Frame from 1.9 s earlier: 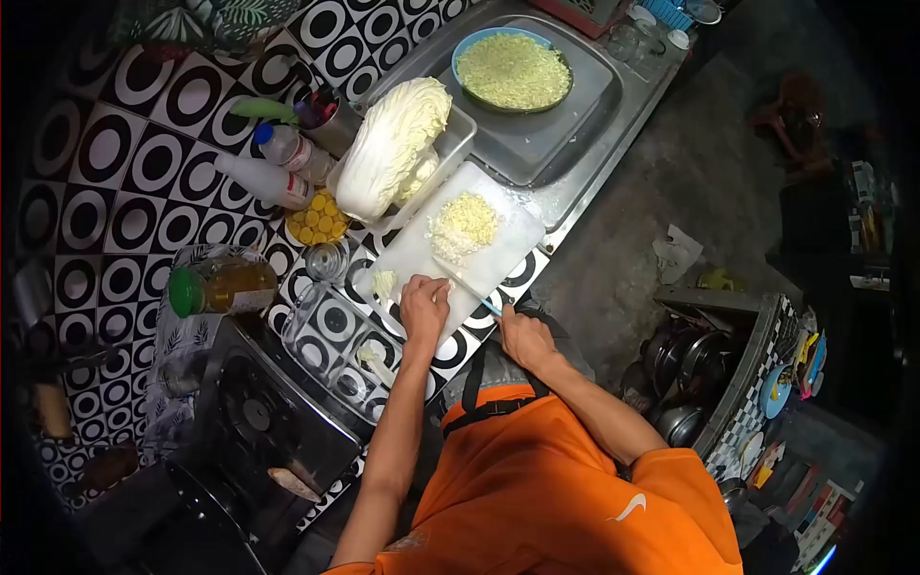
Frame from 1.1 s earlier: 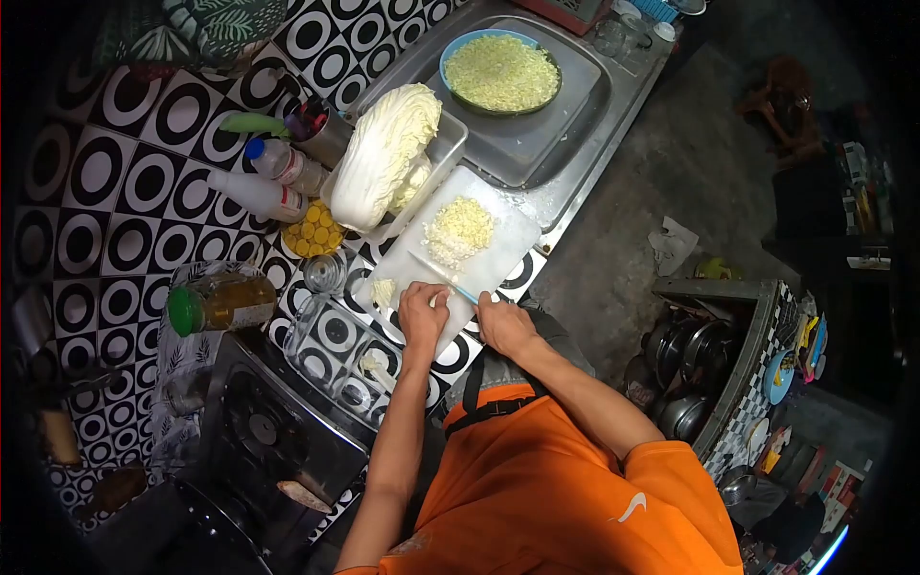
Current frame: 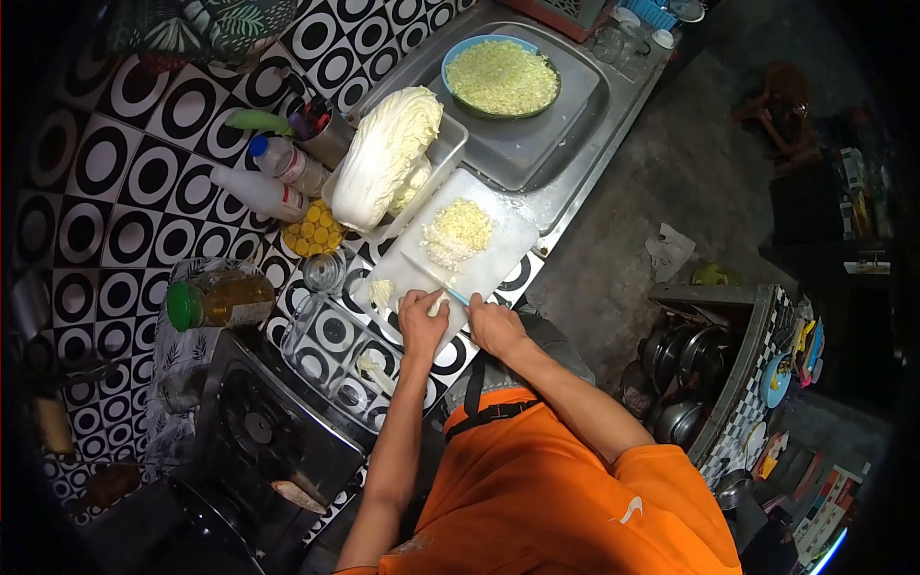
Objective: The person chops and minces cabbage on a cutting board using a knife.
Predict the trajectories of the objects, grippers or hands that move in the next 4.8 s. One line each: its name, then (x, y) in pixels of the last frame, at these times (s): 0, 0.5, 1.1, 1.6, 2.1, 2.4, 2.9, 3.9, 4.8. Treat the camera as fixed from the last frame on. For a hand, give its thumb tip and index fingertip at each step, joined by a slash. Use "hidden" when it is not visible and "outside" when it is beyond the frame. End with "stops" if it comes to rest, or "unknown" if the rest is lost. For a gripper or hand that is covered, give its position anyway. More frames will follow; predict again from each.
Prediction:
knife with blue handle: (441, 283) (444, 287) (438, 285) (442, 290) (444, 295) (449, 302) (441, 297) (439, 290) (456, 302)
right hand: (471, 311)/(482, 311) (473, 316)/(484, 316) (466, 313)/(480, 312) (471, 316)/(485, 314) (475, 319)/(488, 318) (481, 330)/(495, 328) (469, 326)/(483, 325) (464, 318)/(476, 316) (483, 332)/(496, 332)

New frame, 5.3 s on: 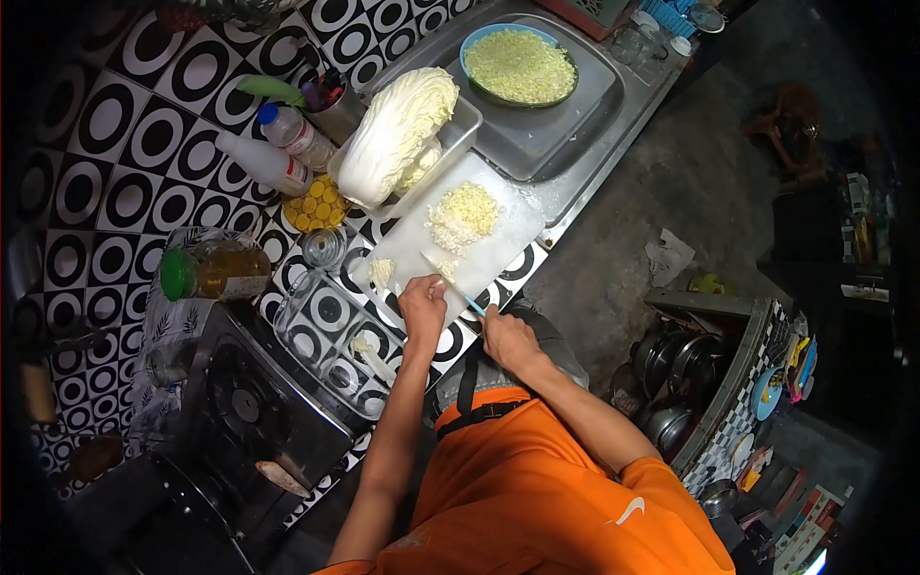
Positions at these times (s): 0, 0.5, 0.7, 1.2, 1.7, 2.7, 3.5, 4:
knife with blue handle: (456, 289) (452, 284) (453, 287) (458, 290) (457, 290) (451, 290) (438, 270) (451, 287)
right hand: (483, 323)/(496, 323) (476, 318)/(489, 318) (478, 319)/(491, 321) (481, 324)/(494, 325) (483, 324)/(495, 324) (472, 326)/(485, 327) (462, 300)/(475, 304) (473, 314)/(481, 312)

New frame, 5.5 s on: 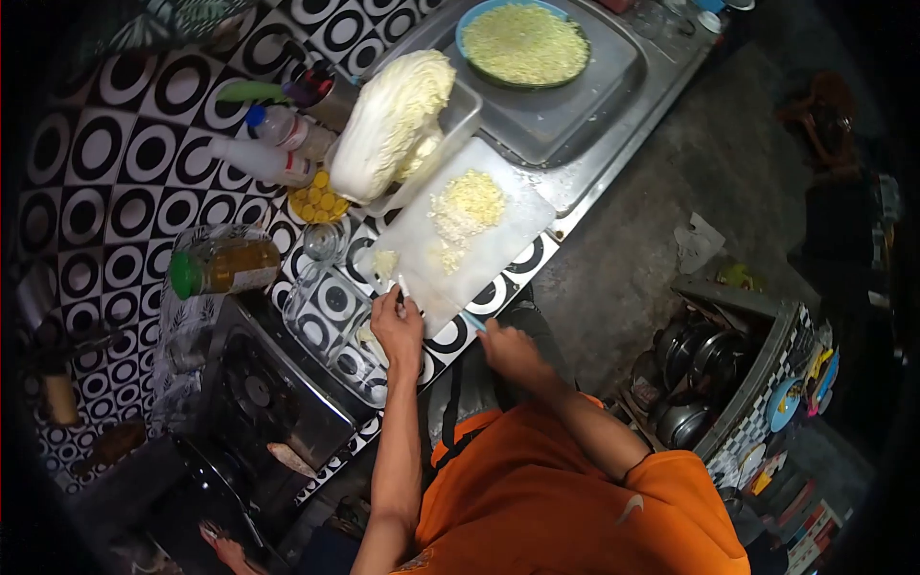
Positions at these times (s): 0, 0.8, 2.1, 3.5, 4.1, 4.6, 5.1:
knife with blue handle: (459, 309) (474, 269) (480, 286) (439, 256) (444, 262) stops
left hand: (407, 301)/(395, 288) (407, 288)/(396, 279) (444, 273)/(442, 262) (441, 271)/(439, 267) (440, 277)/(440, 268) stops
right hand: (481, 334)/(493, 334) (502, 301)/(513, 301) (500, 320)/(511, 323) (478, 301)/(448, 260) (480, 310)/(450, 264) (477, 314)/(454, 265) (476, 321)/(455, 270)

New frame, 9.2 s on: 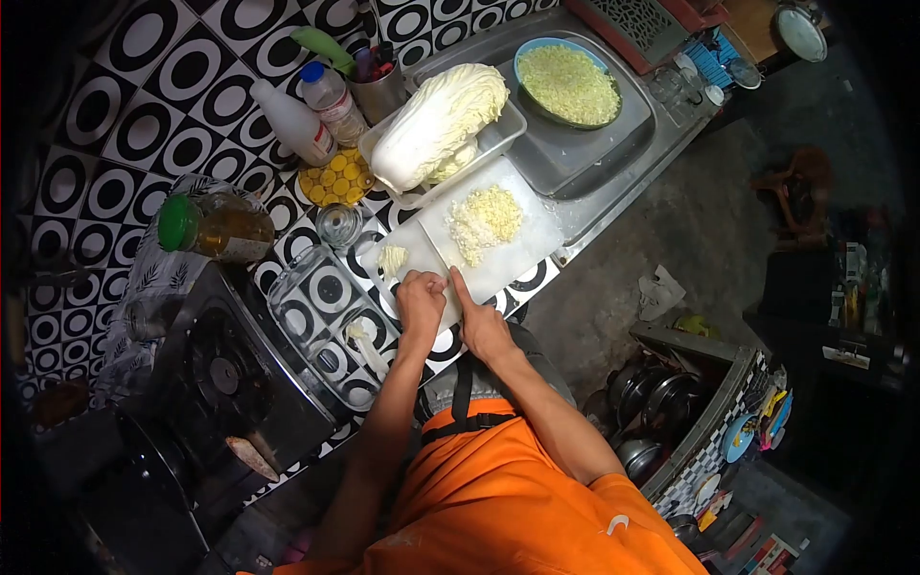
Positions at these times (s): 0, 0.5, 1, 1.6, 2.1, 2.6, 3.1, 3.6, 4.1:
knife with blue handle: (447, 267) (451, 273) (453, 277) (463, 303) (480, 280) (460, 283) stops
small leafy cabbage wedge: (391, 259) (391, 259) (391, 259) (393, 257) (438, 263) (433, 275) (433, 278) (436, 281) (441, 281)
left hand: (439, 283)/(438, 279) (443, 280)/(442, 274) (439, 282)/(438, 275) (395, 266)/(383, 245) (438, 272)/(426, 250) (443, 290)/(424, 293) (433, 274)/(426, 263) (438, 270)/(434, 261) (439, 268)/(433, 263)
right hand: (467, 326)/(458, 271) (472, 334)/(462, 278) (474, 330)/(464, 280) (500, 348)/(483, 309) (498, 321)/(495, 280) (481, 330)/(477, 288) (475, 333)/(471, 286) (476, 335)/(466, 285) (485, 333)/(464, 285)

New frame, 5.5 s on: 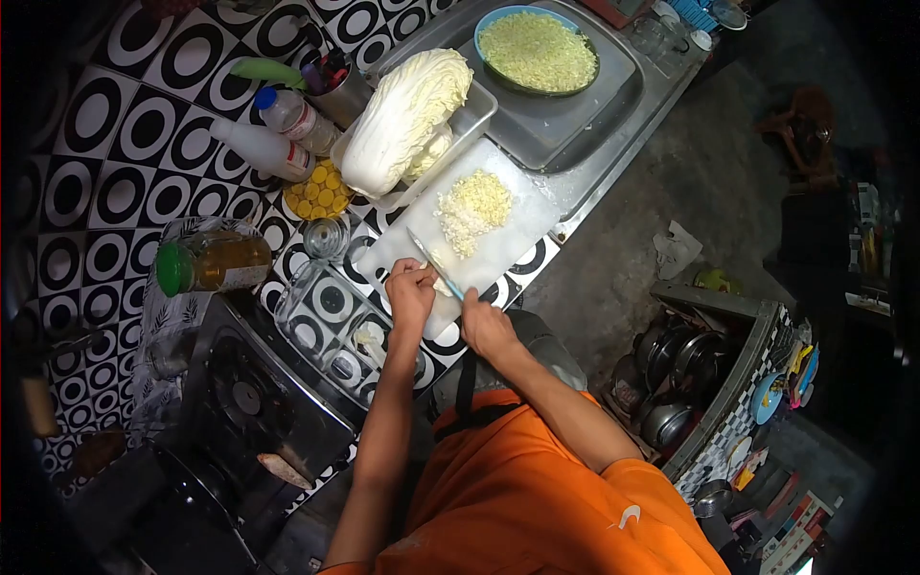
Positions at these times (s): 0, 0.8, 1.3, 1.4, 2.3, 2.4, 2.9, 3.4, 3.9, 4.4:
right hand: (472, 314)/(475, 307) (467, 323)/(475, 314) (467, 323)/(475, 314) (467, 316)/(471, 305) (467, 312)/(471, 303) (467, 315)/(469, 305) (464, 317)/(468, 306) (462, 309)/(466, 297) (466, 326)/(473, 315) (477, 332)/(479, 321)

